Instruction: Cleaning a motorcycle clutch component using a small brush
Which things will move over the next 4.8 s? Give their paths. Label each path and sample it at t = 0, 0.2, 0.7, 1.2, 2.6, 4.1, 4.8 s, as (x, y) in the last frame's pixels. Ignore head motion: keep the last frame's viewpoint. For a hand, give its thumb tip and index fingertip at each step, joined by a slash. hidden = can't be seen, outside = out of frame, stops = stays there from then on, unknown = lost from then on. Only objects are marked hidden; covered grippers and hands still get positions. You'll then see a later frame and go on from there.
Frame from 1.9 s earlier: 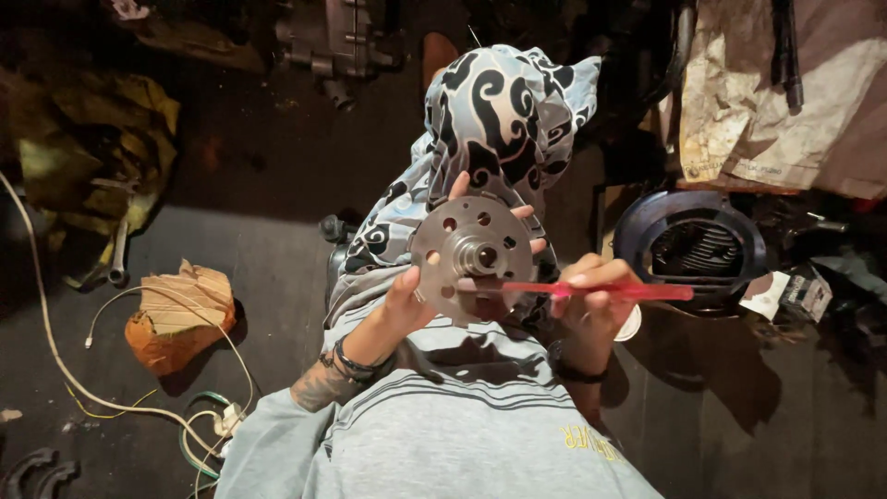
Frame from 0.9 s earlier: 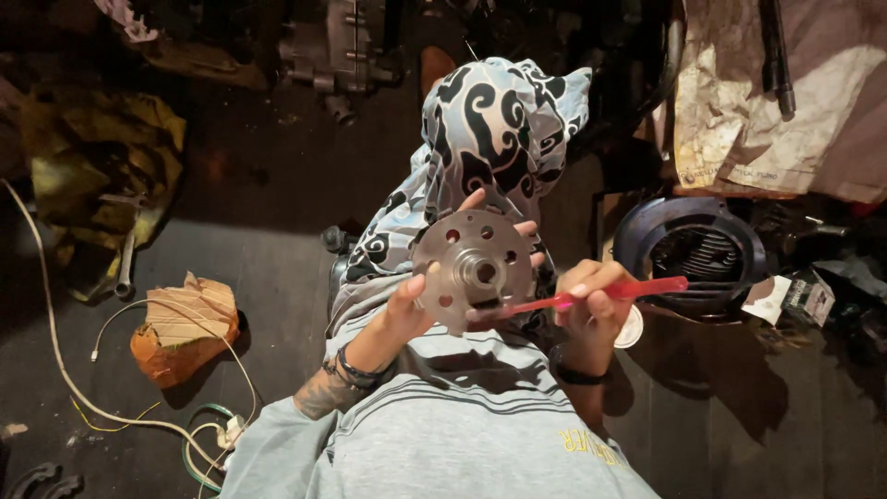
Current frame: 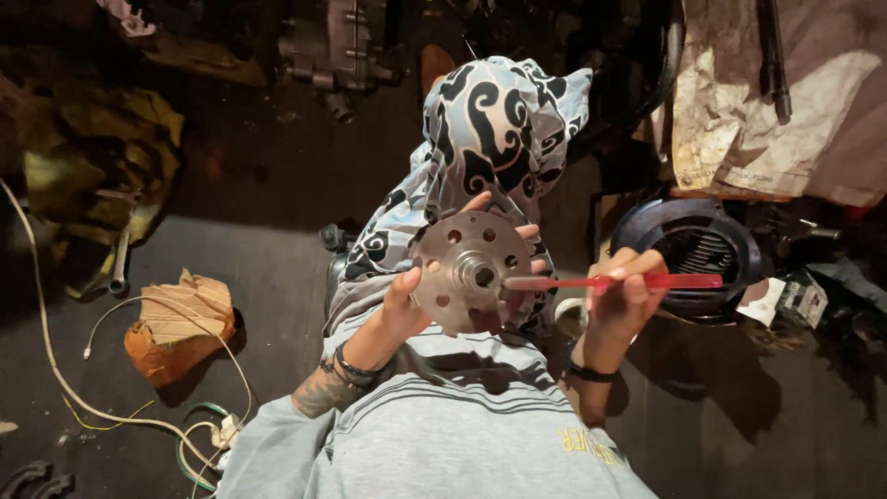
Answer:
round metal clutch plate with holes: (470, 272) (473, 273) (474, 272) (472, 272) (464, 261) (486, 291) (493, 285)
small red-handled brush: (613, 283) (581, 290) (600, 286) (605, 282) (629, 232) (603, 243) (616, 259)
left hand: (412, 277)/(489, 189) (415, 280)/(490, 191) (414, 275)/(489, 190) (413, 277)/(485, 188) (402, 244)/(475, 190) (400, 315)/(469, 248) (413, 284)/(440, 249)
right hand: (640, 276)/(623, 279) (602, 281)/(586, 286) (614, 277)/(596, 282) (630, 275)/(614, 280) (656, 282)/(644, 247) (615, 311)/(612, 276) (626, 328)/(626, 292)

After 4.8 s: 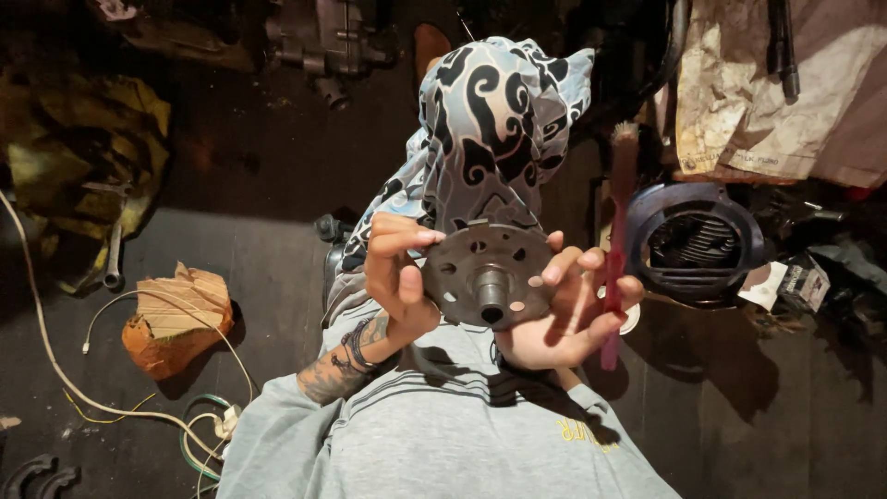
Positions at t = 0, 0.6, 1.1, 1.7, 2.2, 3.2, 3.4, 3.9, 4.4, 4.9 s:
round metal clutch plate with holes: (491, 274) (505, 253) (461, 243) (452, 241) (456, 241) (445, 224) (439, 227) (436, 229) (435, 224) (437, 219)
small red-handled brush: (617, 247) (591, 302) (416, 314) (627, 250) (536, 280) (528, 251) (512, 285) (511, 256) (512, 257) (531, 253)
left hand: (407, 274)/(435, 238) (446, 307)/(481, 191) (458, 221)/(481, 178) (422, 198)/(471, 173) (398, 189)/(476, 182) (376, 229)/(468, 156) (369, 228)/(460, 158) (363, 230)/(448, 151) (350, 215)/(447, 157) (368, 267)/(430, 138)
right hand: (626, 318)/(626, 281) (571, 378)/(597, 348) (444, 375)/(404, 338) (612, 284)/(629, 273) (528, 321)/(532, 313) (537, 274)/(530, 243) (540, 318)/(510, 274) (525, 286)/(516, 249) (525, 277)/(511, 242) (550, 275)/(530, 238)

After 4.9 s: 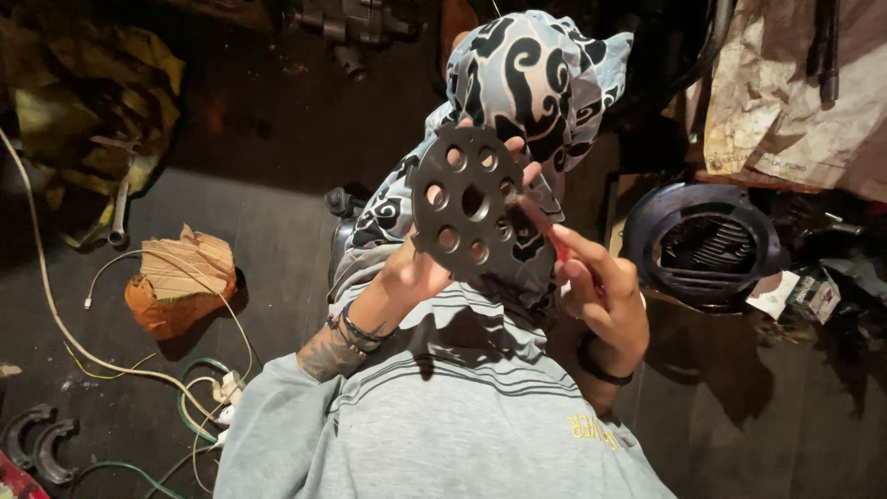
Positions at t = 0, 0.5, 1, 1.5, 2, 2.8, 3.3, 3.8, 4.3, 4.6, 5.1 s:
round metal clutch plate with holes: (467, 202) (465, 209) (464, 219) (445, 234) (448, 232) (456, 237) (456, 233) (443, 222) stops
small red-handled brush: (557, 245) (534, 270) (539, 253) (526, 291) (538, 282) (529, 289) (538, 241) (534, 281) (530, 283) (530, 273) (532, 286)
left hand: (395, 247)/(464, 118) (415, 290)/(447, 124) (424, 307)/(465, 137) (425, 328)/(434, 145) (438, 321)/(438, 146) (439, 335)/(443, 153) (439, 333)/(441, 152) (430, 322)/(424, 136) (441, 328)/(413, 140) (403, 326)/(425, 137) (432, 324)/(415, 140)
right hand: (575, 269)/(558, 229) (545, 282)/(525, 252) (551, 274)/(534, 235) (539, 302)/(525, 276) (547, 303)/(532, 269) (537, 311)/(516, 283) (558, 299)/(534, 232) (545, 297)/(521, 270) (554, 318)/(519, 277) (562, 320)/(523, 261) (535, 300)/(517, 291)

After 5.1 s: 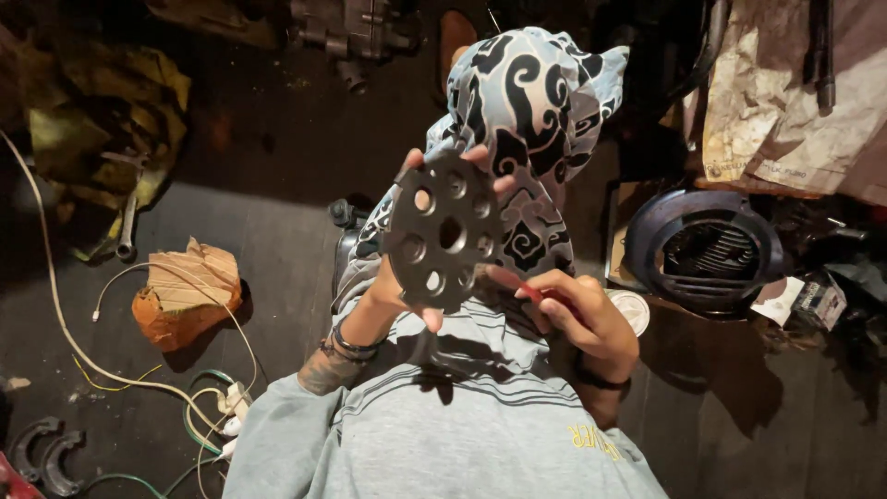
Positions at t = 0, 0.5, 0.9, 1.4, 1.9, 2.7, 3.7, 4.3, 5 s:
round metal clutch plate with holes: (445, 231) (446, 233) (442, 237) (436, 243) (433, 229) (487, 146) (489, 170) (476, 163) (475, 148)
small red-handled brush: (535, 294) (536, 298) (534, 286) (534, 275) (539, 260) (640, 37) (586, 89) (591, 110) (601, 78)
left hand: (437, 332)/(419, 152) (434, 334)/(422, 155) (351, 242)/(480, 158) (416, 350)/(411, 165) (409, 318)/(409, 147) (413, 225)/(442, 179) (412, 199)/(456, 156) (397, 185)/(453, 114) (411, 153)/(484, 49)
right hand: (538, 307)/(520, 298) (541, 315)/(525, 306) (538, 303)/(521, 286) (544, 294)/(527, 272) (546, 279)/(528, 255) outside/(656, 31) (614, 110)/(608, 71) (615, 136)/(612, 114) (628, 109)/(635, 89)

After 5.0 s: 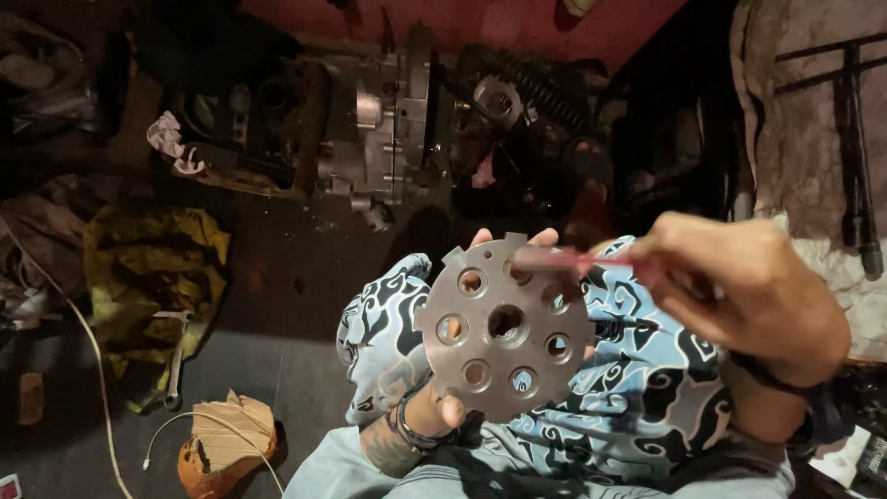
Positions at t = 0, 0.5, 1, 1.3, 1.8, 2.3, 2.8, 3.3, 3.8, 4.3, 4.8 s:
small red-handled brush: (610, 262) (601, 290) (609, 247) (610, 242) (608, 276) (607, 249) (614, 256) (622, 301) (618, 276) (602, 337) (603, 288)
left hand: (448, 336)/(504, 237) (423, 347)/(492, 222) unknown
right hand: (639, 287)/(643, 275) (639, 307)/(618, 281) (640, 271)/(621, 240) (637, 261)/(623, 231) (646, 293)/(625, 265) (634, 267)/(619, 248) (635, 267)/(623, 255) (655, 313)/(658, 308) (650, 294)/(633, 282) (628, 344)/(605, 329) (626, 302)/(619, 292)

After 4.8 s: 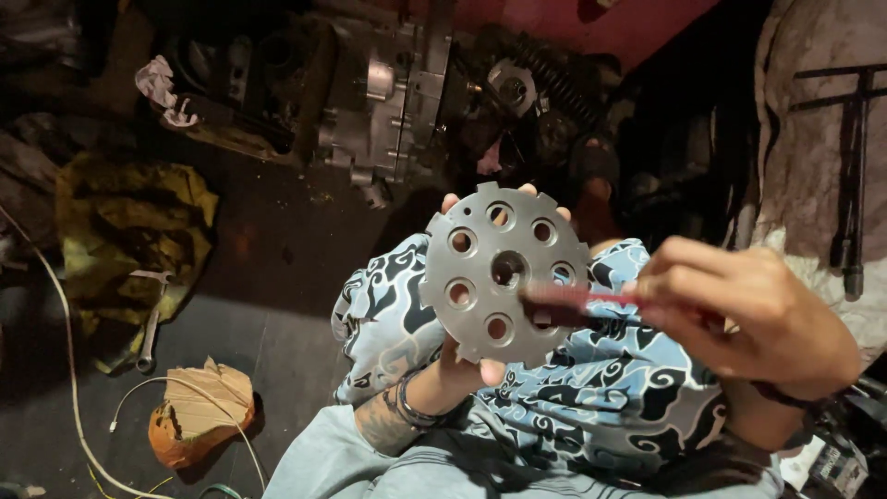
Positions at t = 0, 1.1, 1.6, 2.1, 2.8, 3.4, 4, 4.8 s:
small red-handled brush: (624, 301) (628, 287) (636, 346) (620, 352) (622, 356) (626, 340) (631, 262) (619, 257)
right hand: (646, 317)/(641, 306) (658, 310)/(642, 297) (670, 352)/(651, 341) (645, 360)/(628, 341) (655, 371)/(629, 348) (660, 346)/(642, 339) (644, 287)/(649, 272) (632, 283)/(625, 265)

